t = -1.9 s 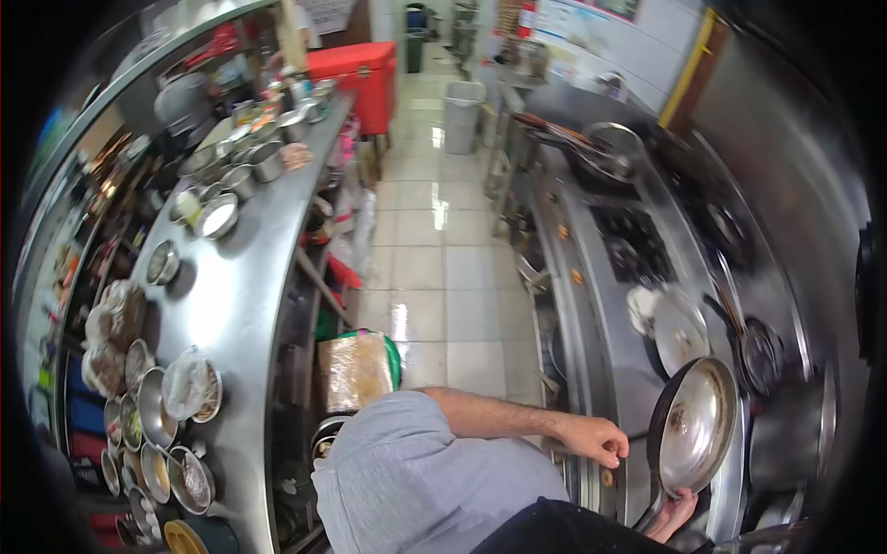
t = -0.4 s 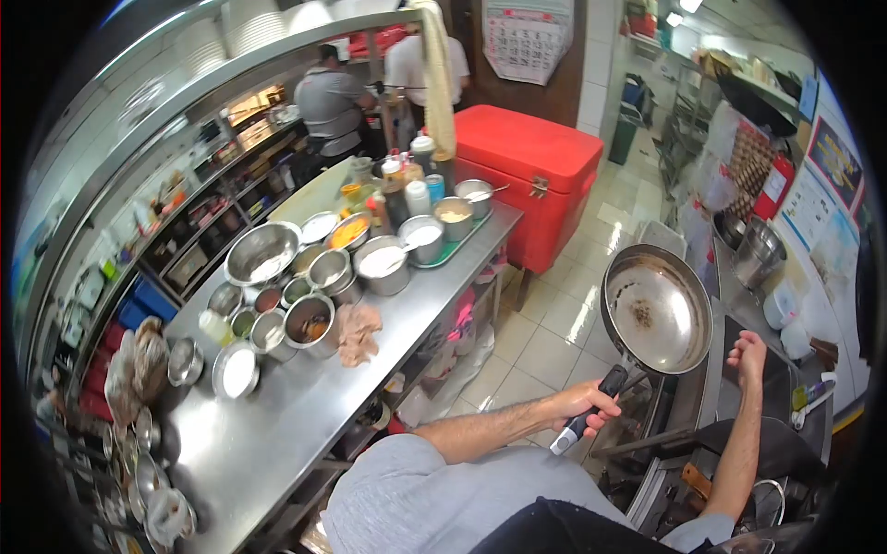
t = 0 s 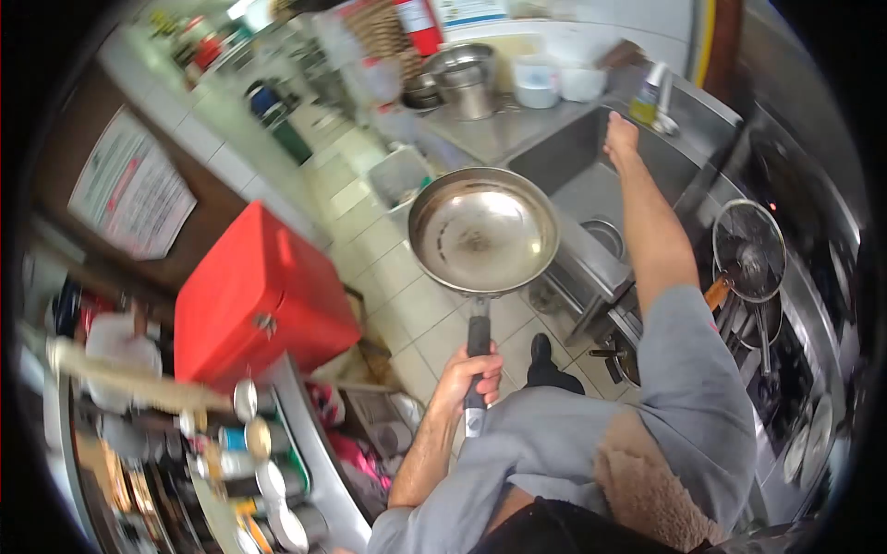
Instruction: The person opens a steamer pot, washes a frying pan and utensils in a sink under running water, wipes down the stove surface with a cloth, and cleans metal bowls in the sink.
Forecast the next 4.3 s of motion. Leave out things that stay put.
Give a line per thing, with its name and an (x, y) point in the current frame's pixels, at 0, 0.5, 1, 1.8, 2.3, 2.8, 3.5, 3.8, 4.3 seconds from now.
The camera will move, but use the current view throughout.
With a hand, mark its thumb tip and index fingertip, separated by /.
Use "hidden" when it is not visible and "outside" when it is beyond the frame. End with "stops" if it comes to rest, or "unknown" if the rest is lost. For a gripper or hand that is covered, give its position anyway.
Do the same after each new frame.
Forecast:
steel frying pan with black handle: (482, 233) (566, 131) (586, 144) (585, 132) (624, 169) (617, 196) (623, 180) (625, 169) (624, 173)
left hand: (496, 359)/(489, 352) (539, 186)/(531, 190) (539, 170)/(535, 173) (537, 156)/(536, 158) (591, 185)/(585, 184) (562, 220)/(559, 218) (564, 194)/(562, 192) (561, 184)/(562, 182) (562, 191)/(561, 189)
right hand: (612, 114)/(606, 122) (669, 124)/(673, 135) (660, 127)/(670, 130) (608, 293)/(610, 295) (629, 249)/(634, 246) (609, 245)/(613, 241) (606, 261)/(612, 263) (605, 241)/(603, 246) (629, 233)/(634, 229)

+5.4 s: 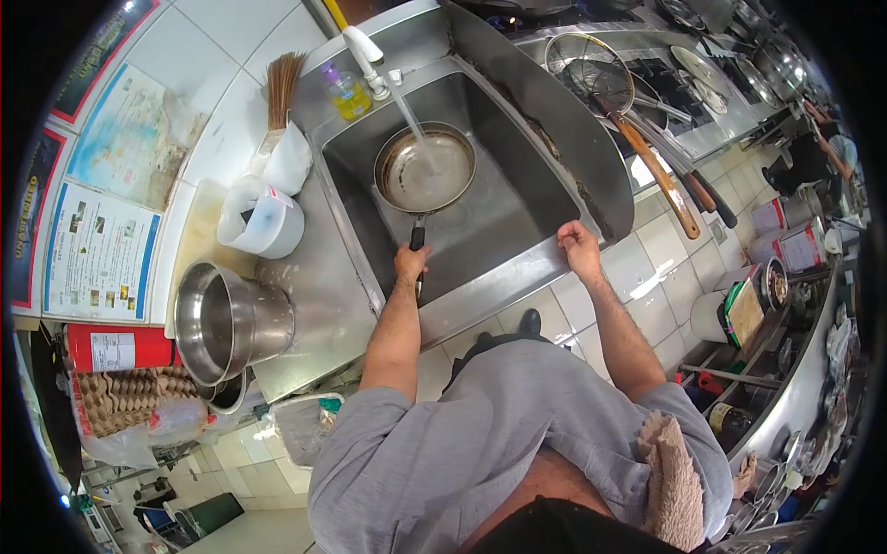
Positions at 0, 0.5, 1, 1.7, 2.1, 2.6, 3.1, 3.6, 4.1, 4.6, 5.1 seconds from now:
steel frying pan with black handle: (425, 168) (436, 170) (559, 211) hidden hidden hidden hidden hidden hidden hidden hidden
pinkish-beige wiping cloth: (744, 476) (744, 476) (744, 476) (755, 459) (777, 421) (824, 361) (826, 393) (809, 393) stops
left hand: (431, 247)/(417, 247) (423, 233)/(403, 228) (586, 227)/(569, 198) (689, 325)/(687, 319) (708, 274)/(704, 272) (742, 275)/(737, 271) (752, 278)/(747, 273) (724, 273)/(717, 269) (680, 266)/(671, 263) (689, 276)/(682, 274) (697, 263)/(690, 260)
right hand: (566, 239)/(560, 235) (617, 292)/(616, 291) (743, 386)/(750, 387) (753, 456)/(757, 463) (778, 413)/(778, 424) (822, 354)/(823, 358) (827, 387)/(827, 395) (810, 387)/(814, 392) (812, 339)/(821, 342) stops

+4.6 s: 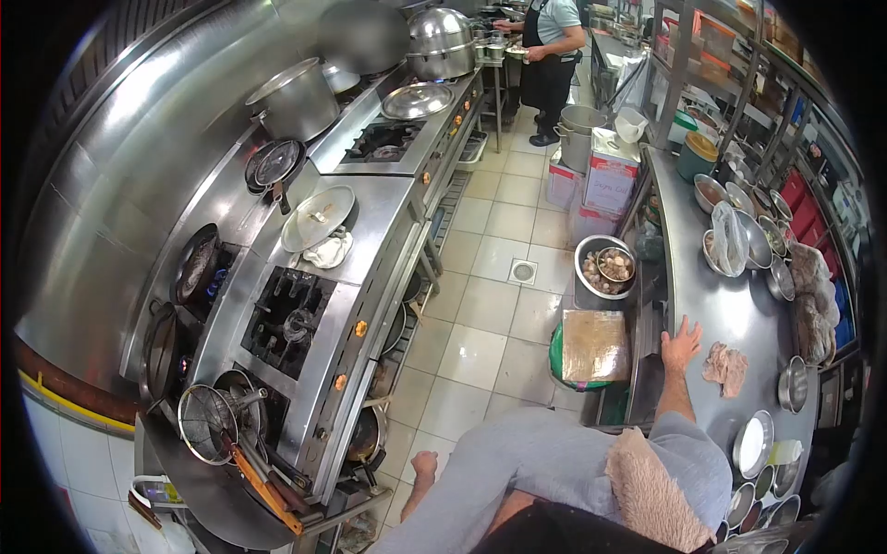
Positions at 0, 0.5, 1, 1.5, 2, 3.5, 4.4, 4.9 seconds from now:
left hand: (436, 453)/(431, 454) (435, 434)/(429, 434) (433, 439)/(427, 438) (438, 443)/(431, 442) (438, 445)/(431, 443) (433, 444)/(426, 440) (427, 438)/(427, 445) (415, 458)/(412, 460)

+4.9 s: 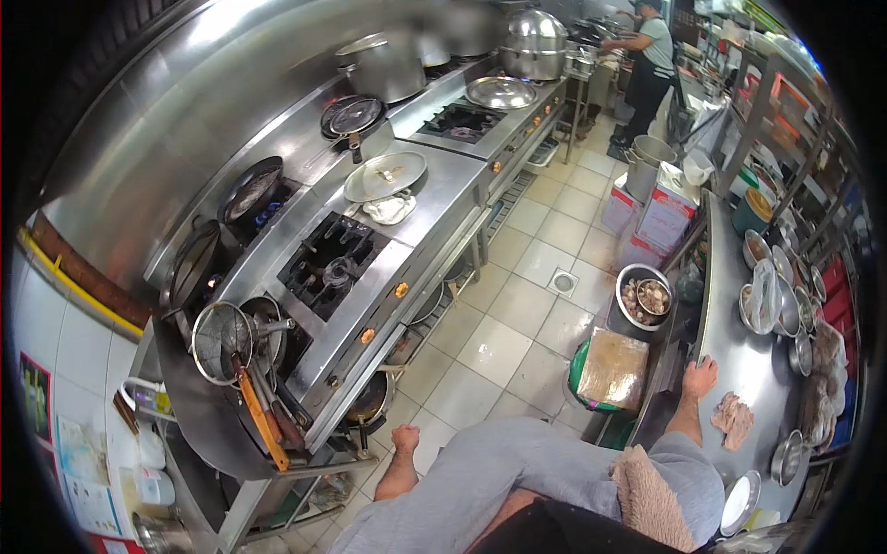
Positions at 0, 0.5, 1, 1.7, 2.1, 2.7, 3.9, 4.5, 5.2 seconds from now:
left hand: (418, 428)/(414, 430) (426, 466)/(424, 467) (421, 512)/(418, 511) outside outside (211, 522)/(211, 520) (221, 485)/(221, 489) stops
right hand: (695, 364)/(708, 357) (695, 363)/(705, 355) (665, 365)/(675, 357) (427, 448)/(427, 437) (307, 518)/(305, 509) (209, 473)/(215, 467) (169, 393)/(163, 380) (167, 394)/(164, 381) (223, 450)/(229, 445)

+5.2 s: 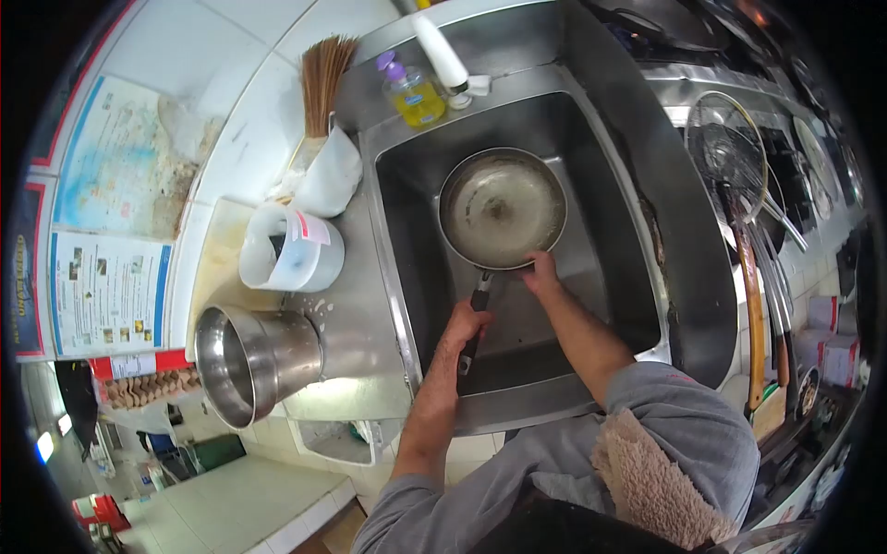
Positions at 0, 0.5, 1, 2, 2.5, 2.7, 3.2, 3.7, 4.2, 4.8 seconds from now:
steel frying pan with black handle: (502, 209) (510, 207) (613, 252) hidden hidden hidden hidden hidden hidden hidden
left hand: (491, 316)/(486, 312) (489, 365)/(479, 356) outside (753, 419)/(749, 414) (836, 350)/(830, 346) (849, 317)/(845, 310) unknown
right hand: (525, 250)/(524, 242) (542, 279)/(535, 254) (667, 474)/(660, 445) unknown

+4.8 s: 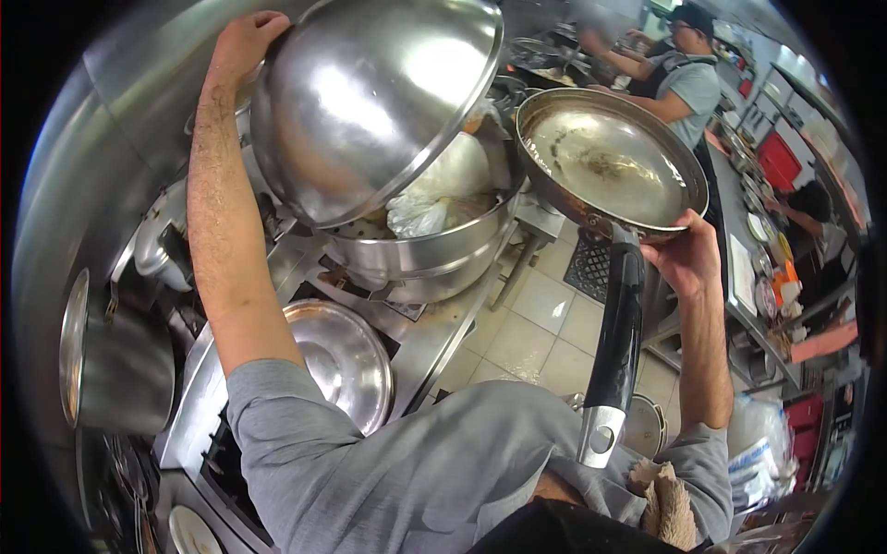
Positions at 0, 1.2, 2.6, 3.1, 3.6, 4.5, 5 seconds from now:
steel frying pan with black handle: (611, 166) (538, 55) hidden (455, 423) outside outside outside
domed steel steamer lid: (374, 104) (388, 112) hidden (394, 173) stops
left hand: (288, 21)/(285, 20) (258, 30)/(257, 31) unknown
right hand: (678, 219)/(660, 206) (546, 11)/(547, 6) unknown

